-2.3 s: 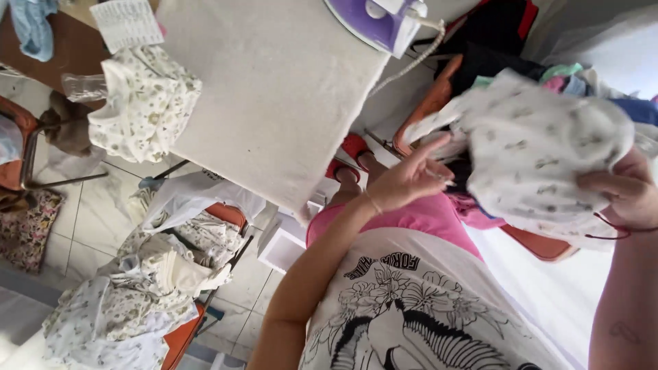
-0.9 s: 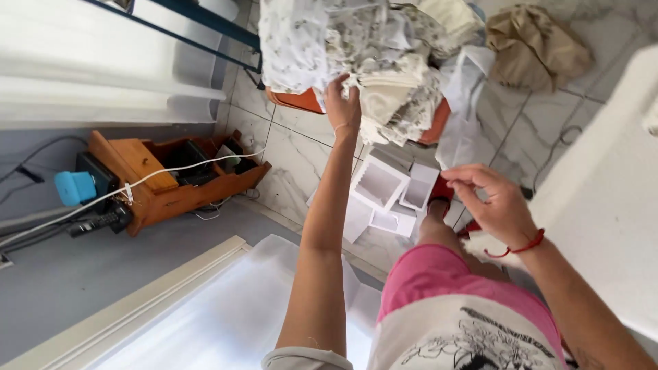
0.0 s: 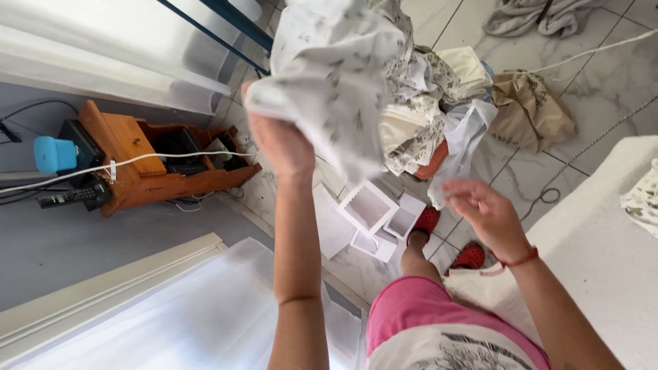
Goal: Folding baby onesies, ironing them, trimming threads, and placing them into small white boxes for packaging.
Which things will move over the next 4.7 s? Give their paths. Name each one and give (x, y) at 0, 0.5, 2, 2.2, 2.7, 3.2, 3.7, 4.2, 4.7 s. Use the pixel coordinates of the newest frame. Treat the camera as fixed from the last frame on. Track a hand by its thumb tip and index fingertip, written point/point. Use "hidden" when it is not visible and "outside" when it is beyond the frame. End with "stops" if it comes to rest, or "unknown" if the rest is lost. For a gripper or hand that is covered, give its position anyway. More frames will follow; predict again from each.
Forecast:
white onesie with small gray print: (331, 82) (404, 209) outside outside stops
cream wrap onesie with olive print: (369, 57) (369, 57) (369, 57) (369, 57) (369, 57) (369, 57) (365, 44) (528, 219) outside
left hand: (256, 96)/(283, 98) (338, 191)/(365, 184) outside outside (478, 313)/(483, 298) (374, 86)/(360, 72) (339, 36)/(332, 37) (571, 327)/(583, 340) outside
right hand: (451, 202)/(446, 183) (461, 197)/(462, 172) outside outside outside (463, 285)/(460, 265) (479, 286)/(471, 270) (601, 290)/outside outside

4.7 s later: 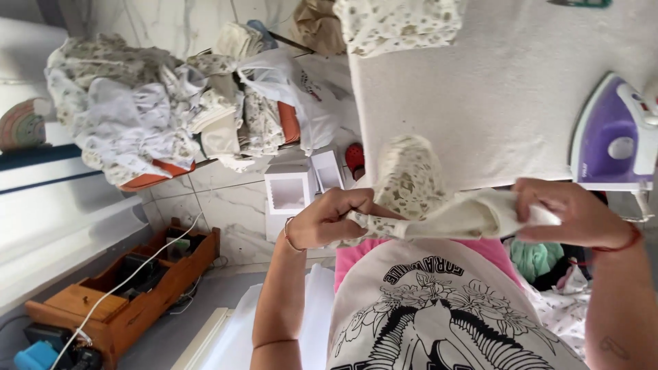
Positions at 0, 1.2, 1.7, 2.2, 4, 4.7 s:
cream wrap onesie with olive print: (427, 200) (456, 123) (454, 124) (460, 126) (460, 121) (460, 112)
purple and white iron: (615, 136) (615, 136) (615, 136) (615, 136) (575, 167) (436, 121)
left hand: (362, 227)/(349, 217) (385, 150)/(382, 143) (418, 184)/(414, 185) (409, 159)/(418, 158) (464, 170)/(463, 168) (378, 65)/(362, 69)
right hand: (522, 235)/(526, 223) (466, 164)/(472, 166) (466, 166)/(470, 170) (480, 184)/(470, 176) (568, 175)/(572, 166) (426, 117)/(430, 93)

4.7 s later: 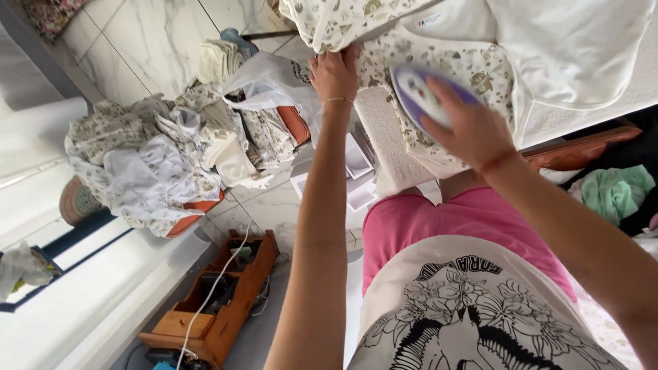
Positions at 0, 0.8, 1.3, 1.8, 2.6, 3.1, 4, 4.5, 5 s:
cream wrap onesie with olive print: (473, 67) (463, 70) (489, 67) (512, 64) outside (541, 22) (513, 22) (504, 21) (502, 34)
purple and white iron: (437, 105) (473, 131) (537, 135) outside outside outside (556, 76) (507, 84) (522, 117)
left hand: (356, 48)/(340, 56) (356, 52)/(342, 56) (368, 59)/(371, 53) outside outside (454, 105)/(460, 114) (440, 54)/(426, 64) (412, 51)/(408, 53) (414, 54)/(413, 56)
right hand: (420, 111)/(416, 79) (452, 149)/(439, 117) (515, 149)/(504, 110) outside outside (569, 152)/(554, 145) (549, 101)/(551, 63) (502, 98)/(503, 60) (520, 145)/(511, 107)

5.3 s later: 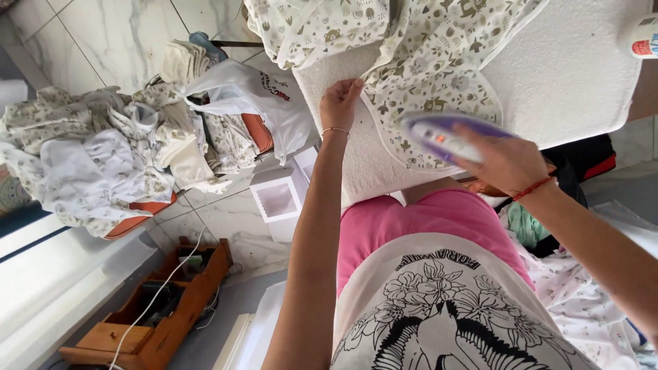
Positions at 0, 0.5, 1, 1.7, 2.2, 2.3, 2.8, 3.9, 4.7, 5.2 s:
cream wrap onesie with olive print: (437, 67) (450, 70) (438, 180) (411, 162) (399, 155) (389, 125) (395, 113) stops
purple and white iron: (458, 141) (549, 97) stops
left hand: (361, 78)/(361, 82) (391, 99)/(386, 109) (398, 187)/(392, 172) (361, 196)/(352, 188) (309, 158)/(304, 159) (305, 124)/(305, 109) (335, 132)/(337, 126) (341, 125)/(345, 126) (348, 128)/(346, 123) (347, 125)/(340, 121)
right hand: (456, 157)/(452, 125) (568, 106)/(632, 64) (490, 195)/(474, 183) (448, 203)/(429, 192) (459, 98)/(456, 81) (449, 87)/(445, 61) (401, 147)/(417, 148) (353, 132)/(352, 125) (354, 126)/(357, 119) (353, 118)/(360, 116)

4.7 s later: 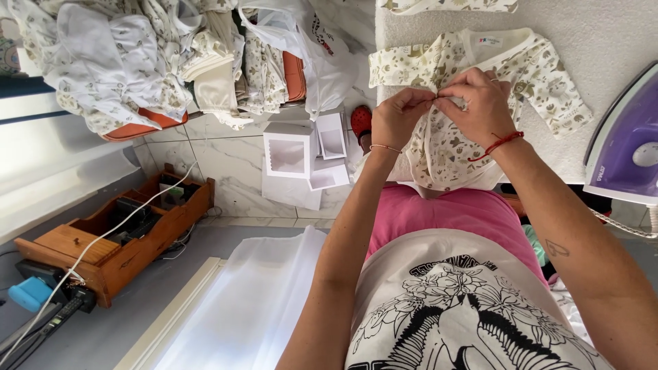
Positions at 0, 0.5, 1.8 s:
cream wrap onesie with olive print: (478, 108) (478, 107) (501, 85)
right hand: (435, 103)/(441, 97) (437, 95)/(443, 94) (513, 145)/(524, 142)

